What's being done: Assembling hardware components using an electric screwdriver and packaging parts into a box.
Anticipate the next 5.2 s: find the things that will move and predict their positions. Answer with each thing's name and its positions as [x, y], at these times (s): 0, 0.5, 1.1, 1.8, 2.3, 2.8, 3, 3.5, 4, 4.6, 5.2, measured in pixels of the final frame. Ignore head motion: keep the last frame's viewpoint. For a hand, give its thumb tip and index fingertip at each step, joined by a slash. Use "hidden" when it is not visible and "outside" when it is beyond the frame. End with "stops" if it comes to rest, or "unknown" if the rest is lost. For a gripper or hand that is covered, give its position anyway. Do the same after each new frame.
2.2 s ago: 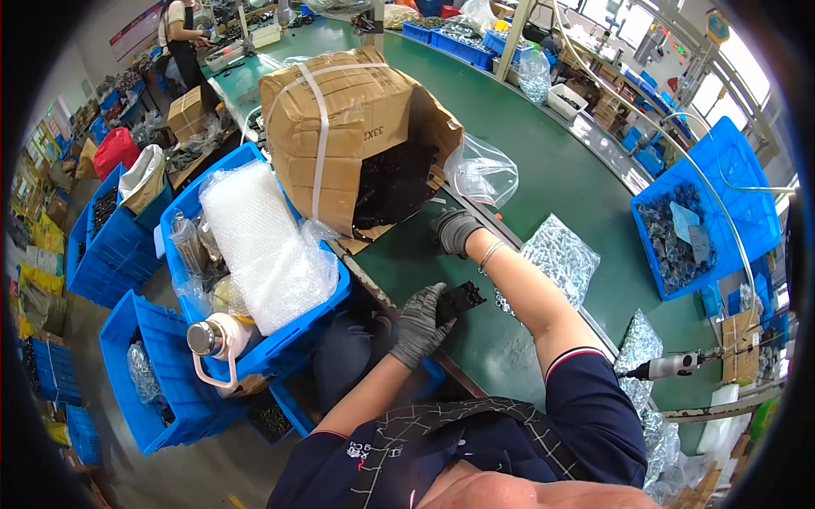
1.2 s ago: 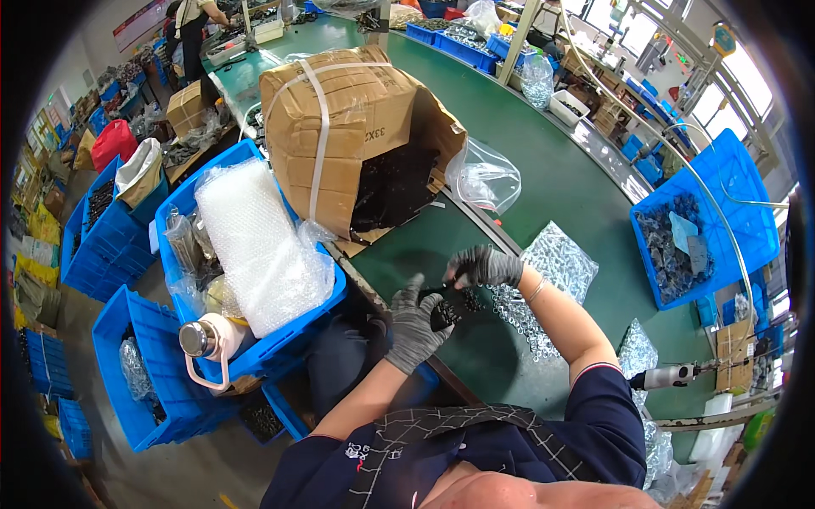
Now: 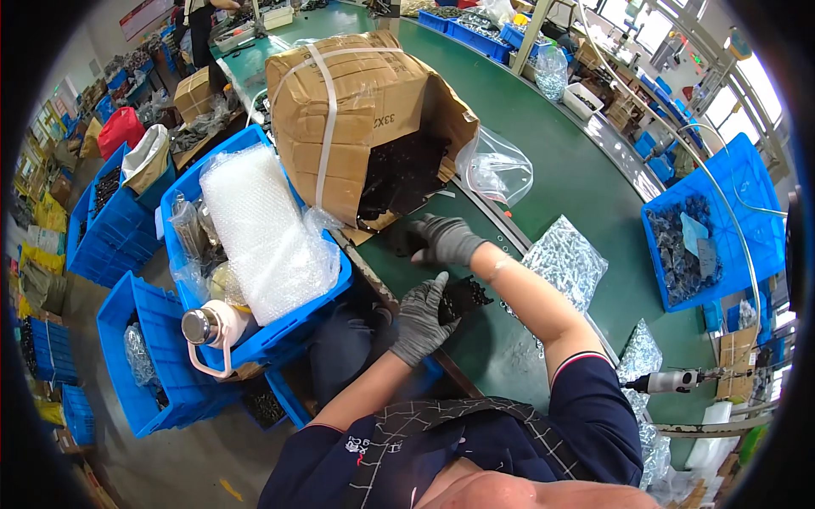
stack of black metal plates: [463, 298] [461, 298] [464, 298] [465, 299] [463, 298] [462, 299] [465, 299] [465, 297] [464, 298] [461, 290] [445, 298]
black metal plate: [407, 239] [435, 276] hidden hidden hidden hidden hidden hidden hidden hidden hidden
black metal plate: hidden hidden [424, 218] [447, 233] [429, 260] [434, 279] hidden hidden hidden hidden hidden
black metal plate: hidden hidden hidden hidden hidden hidden [406, 200] [431, 214] [428, 256] hidden hidden
left hand: [456, 321]/[447, 286] [453, 310]/[439, 276] [457, 319]/[443, 282] [458, 317]/[444, 283] [455, 315]/[440, 281] [455, 320]/[438, 281] [460, 322]/[446, 277] [459, 318]/[441, 276] [459, 315]/[441, 277] [460, 315]/[439, 270] [447, 321]/[423, 278]
right hand: [411, 258]/[410, 236] [444, 267]/[435, 262] [439, 211]/[436, 215] [460, 244]/[455, 232] [425, 246]/[420, 238] [430, 280]/[422, 270] [415, 216]/[418, 204] [444, 216]/[444, 211] [428, 247]/[424, 243] [479, 250]/[453, 256] [421, 223]/[418, 222]

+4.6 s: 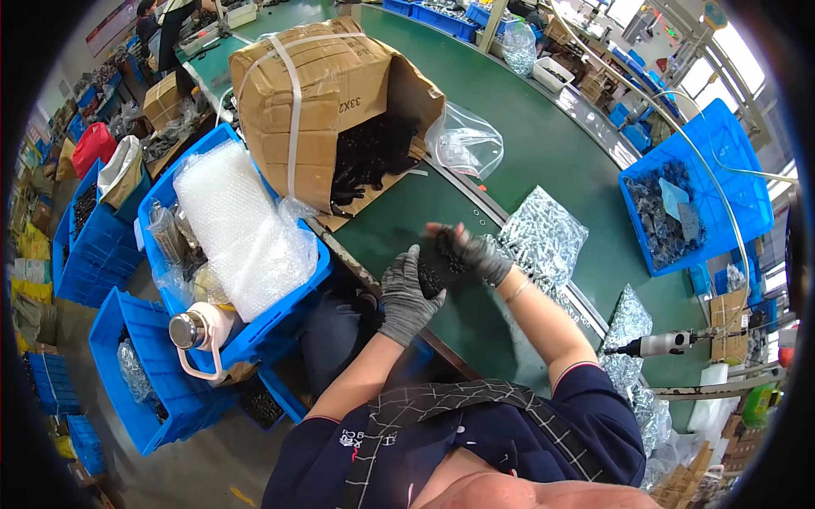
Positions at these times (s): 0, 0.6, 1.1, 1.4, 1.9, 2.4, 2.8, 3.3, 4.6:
stack of black metal plates: [439, 267] [425, 276] [427, 277] [439, 275] [442, 280] [441, 275] [441, 278] [439, 275] [435, 277]
black metal plate: hidden hidden [400, 196] [410, 245] hidden hidden hidden hidden hidden
black metal plate: hidden hidden hidden hidden [405, 144] [420, 197] [422, 209] [419, 245] hidden
black metal plate: hidden hidden hidden hidden hidden hidden [394, 204] [394, 204] [417, 229]
left hand: [441, 292]/[416, 248] [429, 300]/[401, 259] [436, 300]/[402, 261] [442, 292]/[411, 252] [442, 297]/[419, 255] [445, 299]/[419, 254] [442, 299]/[417, 258] [439, 302]/[415, 252] [437, 304]/[403, 253]
right hand: [454, 224]/[428, 233] [394, 204]/[391, 203] [402, 184]/[401, 185] [398, 251]/[395, 246] [398, 127]/[410, 127] [427, 191]/[424, 188] [426, 200]/[425, 195] [413, 245]/[406, 239] [415, 209]/[423, 204]

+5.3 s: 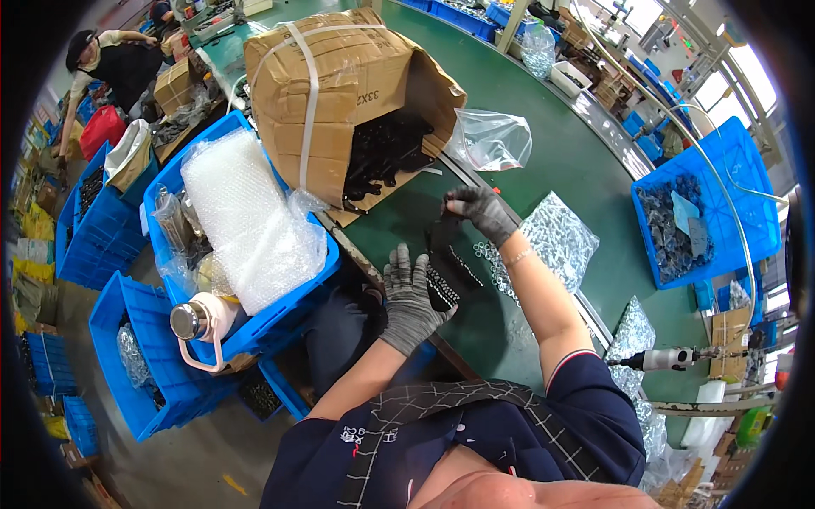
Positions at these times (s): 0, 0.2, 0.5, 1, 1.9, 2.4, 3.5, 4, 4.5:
stack of black metal plates: [452, 277] [452, 278] [453, 277] [454, 279] [451, 279] [452, 279] [453, 282] [459, 297] [462, 299]
black metal plate: [442, 232] [441, 238] [441, 252] hidden hidden hidden hidden hidden hidden
black metal plate: hidden hidden hidden [401, 229] [417, 238] hidden hidden hidden hidden
black metal plate: hidden hidden hidden hidden [370, 197] [379, 207] [379, 214] [375, 214] [422, 253]
left hand: [450, 307]/[424, 257] [450, 308]/[426, 258] [449, 303]/[425, 254] [453, 308]/[433, 256] [452, 309]/[421, 255] [452, 313]/[429, 257] [451, 318]/[427, 258] [447, 330]/[435, 271] [447, 298]/[421, 262]
right hand: [450, 213]/[446, 206] [461, 215]/[455, 208] [443, 241]/[430, 243] [393, 228]/[392, 216] [437, 227]/[426, 218] [411, 223]/[397, 186] [441, 243]/[428, 246] [394, 235]/[397, 221] [427, 243]/[422, 233]

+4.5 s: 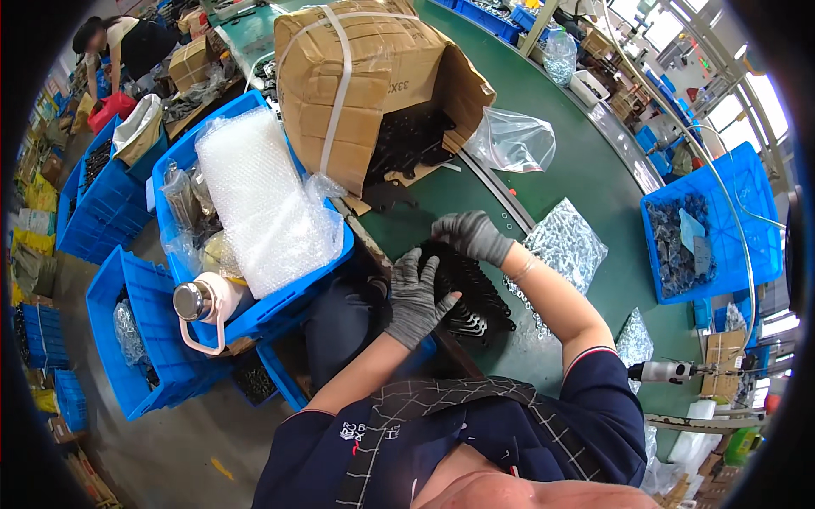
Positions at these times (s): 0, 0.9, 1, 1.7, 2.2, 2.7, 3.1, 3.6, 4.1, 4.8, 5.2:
stack of black metal plates: [472, 298] [469, 295] [470, 296] [469, 294] [469, 292] [467, 292] [468, 290] [468, 292] [465, 293] [482, 318] [472, 312]
black metal plate: [387, 197] [406, 213] [401, 212] hidden hidden hidden hidden hidden hidden hidden hidden
black metal plate: hidden hidden hidden [398, 159] [437, 241] hidden hidden hidden hidden hidden hidden
black metal plate: hidden hidden hidden hidden hidden [391, 170] [419, 200] [426, 233] [425, 247] hidden hidden
left hand: [457, 296]/[434, 258] [438, 267]/[428, 247] [437, 269]/[428, 250] [441, 270]/[429, 247] [439, 268]/[430, 244] [438, 266]/[422, 240] [438, 266]/[421, 240] [440, 267]/[420, 243] [438, 264]/[413, 239] [454, 285]/[436, 260] [451, 279]/[438, 262]
right hand: [441, 240]/[437, 229] [427, 216]/[423, 204] [414, 209]/[410, 199] [412, 159]/[415, 143] [439, 223]/[436, 214] [399, 182]/[391, 167] [434, 185]/[433, 186] [432, 219]/[431, 221] [426, 236]/[422, 229] [454, 265]/[445, 253] [378, 174]/[371, 158]

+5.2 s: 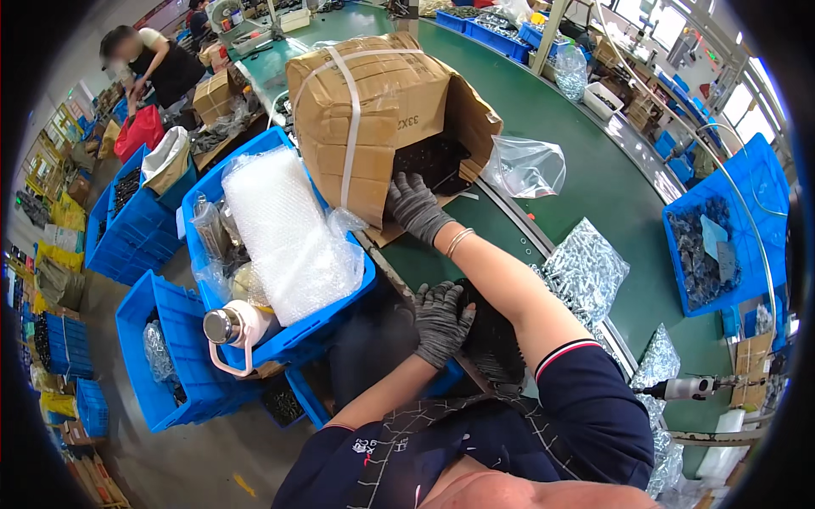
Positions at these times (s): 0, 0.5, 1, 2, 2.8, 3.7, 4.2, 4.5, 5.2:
black metal plate: hidden [425, 216] [430, 249] [441, 250] hidden hidden hidden hidden hidden
black metal plate: hidden hidden hidden [417, 235] [417, 235] [413, 259] [413, 263] hidden hidden
right hand: [396, 205]/[388, 190] [450, 232]/[442, 220] [455, 244]/[440, 225] [466, 265]/[460, 238] [470, 225]/[462, 198] [415, 271]/[423, 241] [410, 278]/[425, 241] [430, 269]/[437, 233] [464, 247]/[465, 241]

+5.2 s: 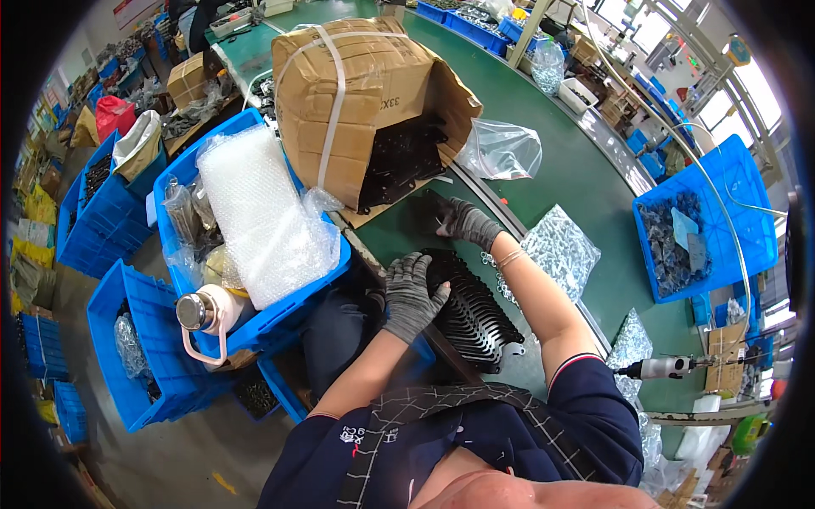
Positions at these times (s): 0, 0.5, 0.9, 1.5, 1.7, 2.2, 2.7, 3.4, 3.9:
stack of black metal plates: [474, 313] [474, 311] [472, 311] [467, 312] [467, 317] [492, 339] [468, 330] [483, 331] [480, 333]
left hand: [446, 287]/[429, 259] [446, 288]/[430, 260] [434, 264]/[420, 248] [435, 267]/[419, 245] [433, 268]/[418, 247] [456, 302]/[442, 276] [442, 296]/[442, 288] [440, 303]/[435, 277] [444, 298]/[439, 280]
right hand: [440, 231]/[440, 225] [441, 218]/[451, 202] [440, 225]/[446, 213] [441, 245]/[424, 231] [429, 249]/[413, 237] [458, 289]/[441, 276] [408, 182]/[414, 171] [460, 268]/[447, 264] [419, 218]/[411, 206]

